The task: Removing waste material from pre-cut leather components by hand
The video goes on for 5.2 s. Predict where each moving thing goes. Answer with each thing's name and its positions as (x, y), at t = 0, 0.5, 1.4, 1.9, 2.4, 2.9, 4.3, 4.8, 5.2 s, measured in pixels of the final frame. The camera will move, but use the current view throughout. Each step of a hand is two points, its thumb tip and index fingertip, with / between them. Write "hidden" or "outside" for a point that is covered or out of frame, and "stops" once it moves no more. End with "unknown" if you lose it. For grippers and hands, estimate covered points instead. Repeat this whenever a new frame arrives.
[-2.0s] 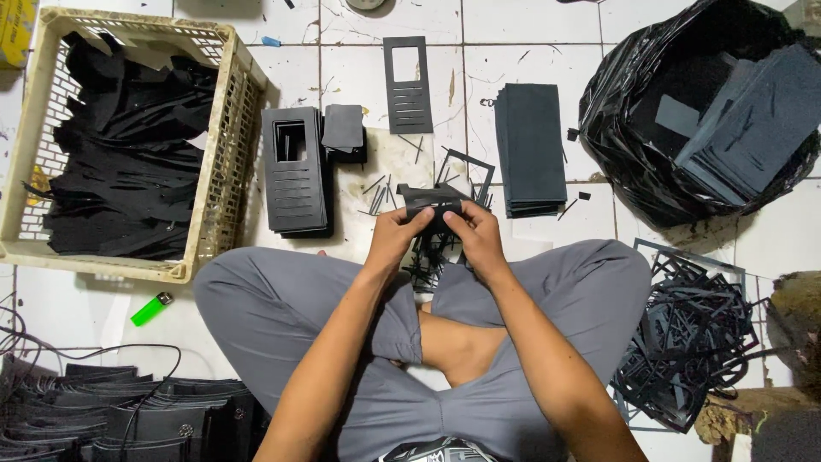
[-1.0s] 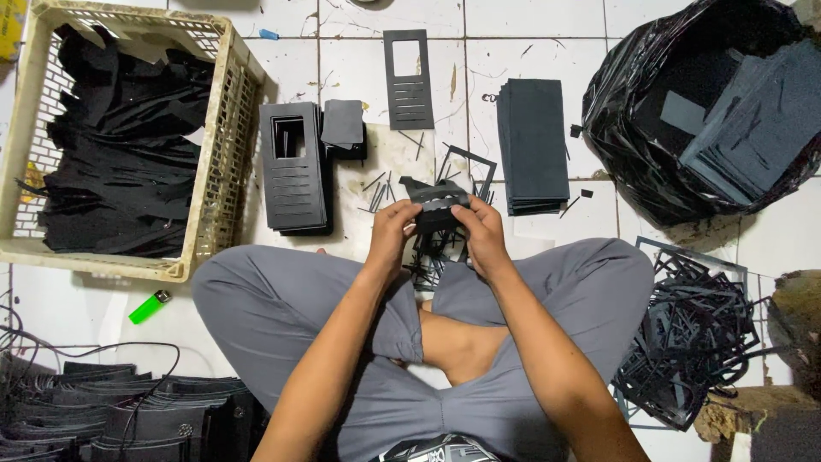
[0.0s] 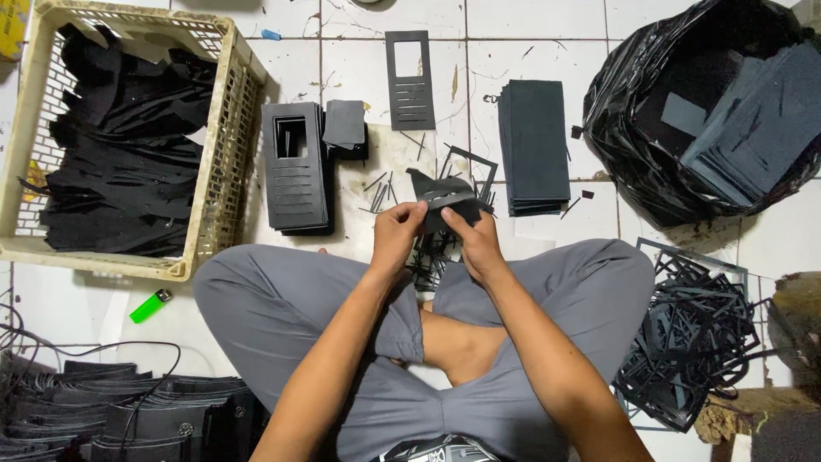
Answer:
black slotted leather panel with window: (444, 200) (435, 193) (425, 191) (435, 198) (433, 197) (433, 193) (446, 196) (435, 195) (432, 195)
left hand: (425, 206)/(428, 210) (426, 210)/(430, 213) (430, 212)/(419, 203) (442, 233)/(437, 218) (449, 229)/(439, 205) (435, 209)/(428, 197) (450, 211)/(441, 204) (438, 210)/(434, 210) (444, 207)/(434, 214)
right hand: (442, 212)/(446, 205) (430, 217)/(443, 208) (445, 205)/(442, 210) (457, 201)/(452, 211) (447, 205)/(444, 217) (475, 195)/(469, 216) (455, 208)/(454, 207) (437, 216)/(440, 217) (440, 214)/(439, 214)

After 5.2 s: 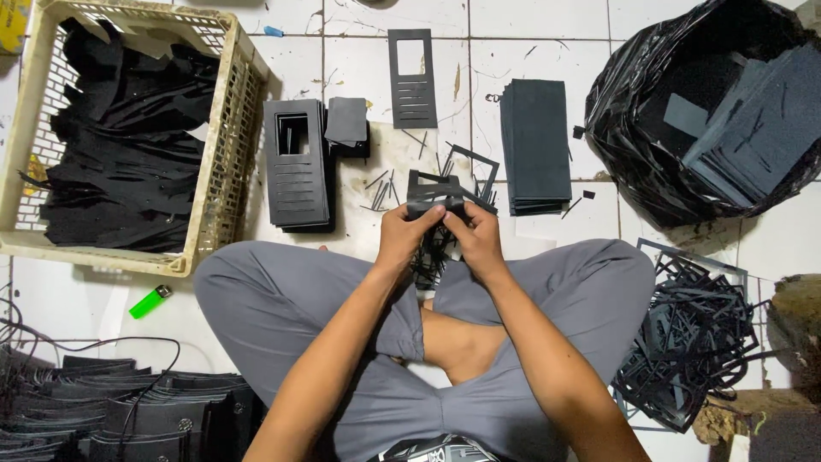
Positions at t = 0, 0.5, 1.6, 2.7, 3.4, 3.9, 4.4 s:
left hand: (446, 210)/(436, 216) (430, 204)/(429, 213) (426, 202)/(433, 206) (426, 199)/(430, 204) (426, 200)/(433, 206) (439, 206)/(434, 206) (441, 223)/(441, 209)
right hand: (442, 216)/(442, 217) (433, 220)/(433, 216) (447, 212)/(444, 213) (449, 210)/(484, 194) (464, 206)/(464, 211) (470, 204)/(463, 202) (469, 202)/(463, 200)

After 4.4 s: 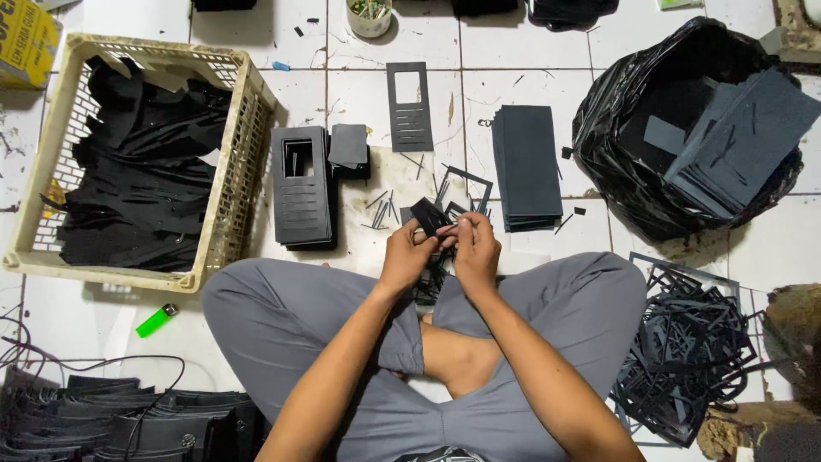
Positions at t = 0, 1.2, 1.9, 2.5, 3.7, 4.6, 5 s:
black slotted leather panel with window: (428, 218) (418, 240) (362, 242) (311, 188) (305, 185) (300, 195) (300, 195)
left hand: (436, 241)/(435, 228) (391, 264)/(399, 277) (320, 247)/(315, 211) (266, 187)/(258, 163) (266, 183)/(262, 175) (448, 218)/(456, 219) (446, 211)/(455, 212)
right hand: (462, 219)/(456, 218) (432, 226)/(431, 211) (359, 231)/(364, 191) (320, 185)/(332, 154) (406, 219)/(399, 210) (473, 247)/(472, 239) (514, 207)/(521, 199)

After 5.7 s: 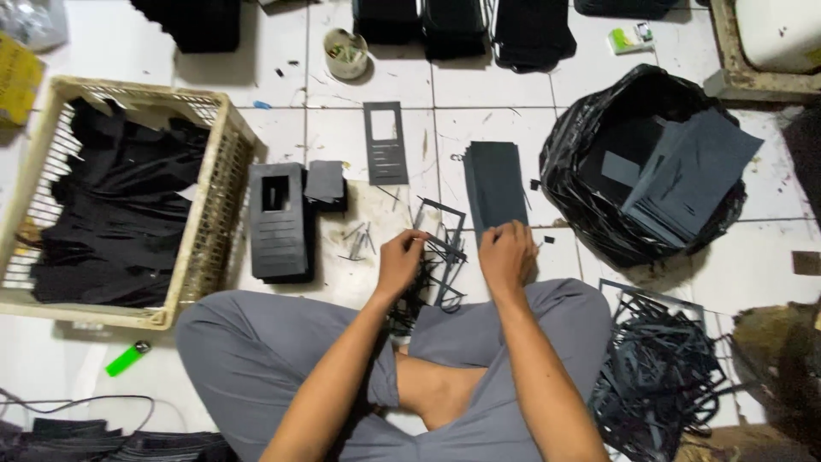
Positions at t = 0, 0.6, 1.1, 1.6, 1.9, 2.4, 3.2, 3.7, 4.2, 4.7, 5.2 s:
black slotted leather panel with window: (498, 193) (434, 246) (430, 288) (404, 268) (397, 252) (398, 261) (397, 266) (402, 269) (413, 291) (403, 292) (407, 256)
small black rectangular leather cutout: hidden hidden (406, 350) (405, 311) (411, 283) (420, 273) (420, 274) (432, 272) (390, 235) (320, 171) (320, 171)
left hand: (419, 243)/(429, 238) (432, 285)/(428, 249) (395, 271)/(388, 266) (399, 257)/(396, 258) (391, 230)/(397, 234) (407, 248)/(408, 247) (400, 270)/(406, 262) (399, 277)/(408, 267) (404, 261)/(406, 261) (388, 242)/(391, 244) (379, 231)/(400, 226)
right hand: (492, 232)/(495, 236) (437, 265)/(440, 268) (452, 257)/(439, 258) (430, 260)/(427, 253) (432, 250)/(428, 240) (424, 260)/(425, 250) (407, 283)/(404, 281) (432, 271)/(428, 266) (399, 244)/(402, 229) (337, 183)/(359, 155) (436, 255)/(436, 255)

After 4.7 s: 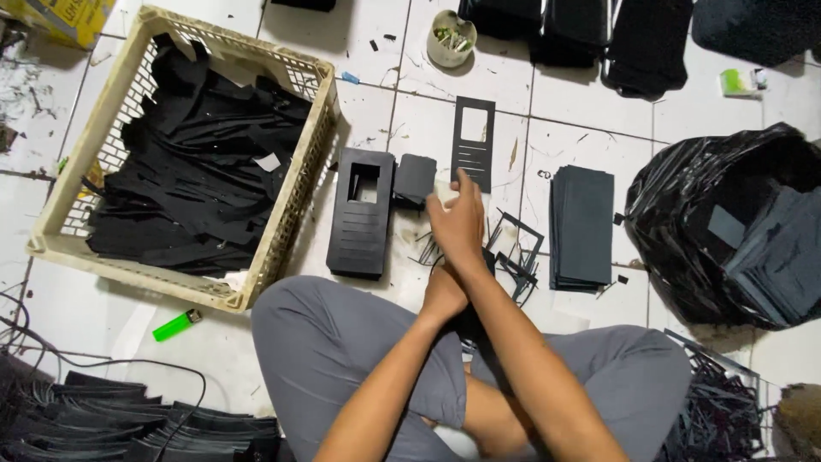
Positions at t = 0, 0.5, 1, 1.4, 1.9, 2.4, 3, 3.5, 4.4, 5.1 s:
black slotted leather panel with window: (470, 321) (484, 287) (485, 315) (485, 335) (487, 338) (481, 316) (476, 320) (481, 325) (468, 301) (462, 279)
left hand: (469, 268)/(465, 268) (470, 260)/(490, 257) (490, 285)/(491, 289) (496, 301)/(495, 301) (502, 309)/(496, 315) (489, 285)/(485, 288) (492, 296)/(481, 301) (490, 298)/(484, 307) (488, 266)/(483, 268) (468, 267)/(460, 264)
right hand: (431, 199)/(459, 172) (517, 292)/(513, 290) (511, 288)/(508, 280) (497, 292)/(495, 288) (508, 293)/(505, 293) (506, 290)/(502, 290) (497, 295)/(495, 294) (503, 292)/(498, 293) (517, 292)/(545, 271) (480, 290)/(480, 294)

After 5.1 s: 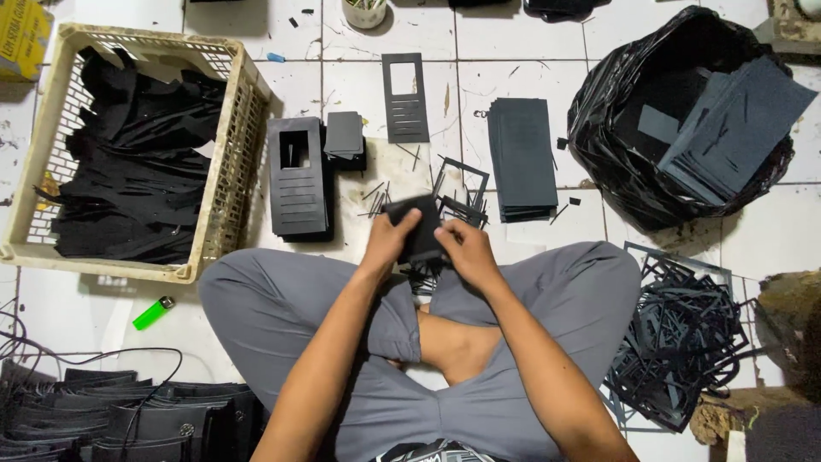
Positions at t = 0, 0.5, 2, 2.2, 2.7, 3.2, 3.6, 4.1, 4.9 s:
black slotted leather panel with window: (418, 228) (404, 217) (400, 203) (397, 203) (436, 226) (437, 223) (435, 225) (439, 227) (426, 234)
left hand: (421, 215)/(417, 215) (418, 213)/(406, 204) (400, 204)/(397, 194) (407, 208)/(404, 201) (424, 217)/(424, 223) (415, 215)/(421, 217) (428, 221)/(434, 223) (424, 221)/(433, 224) (439, 227)/(437, 231)
right hand: (436, 235)/(438, 239) (432, 240)/(434, 241) (416, 275)/(418, 275) (424, 252)/(427, 262) (452, 222)/(450, 218) (449, 218)/(467, 200) (427, 225)/(438, 203) (432, 223)/(438, 213) (444, 219)/(444, 218)

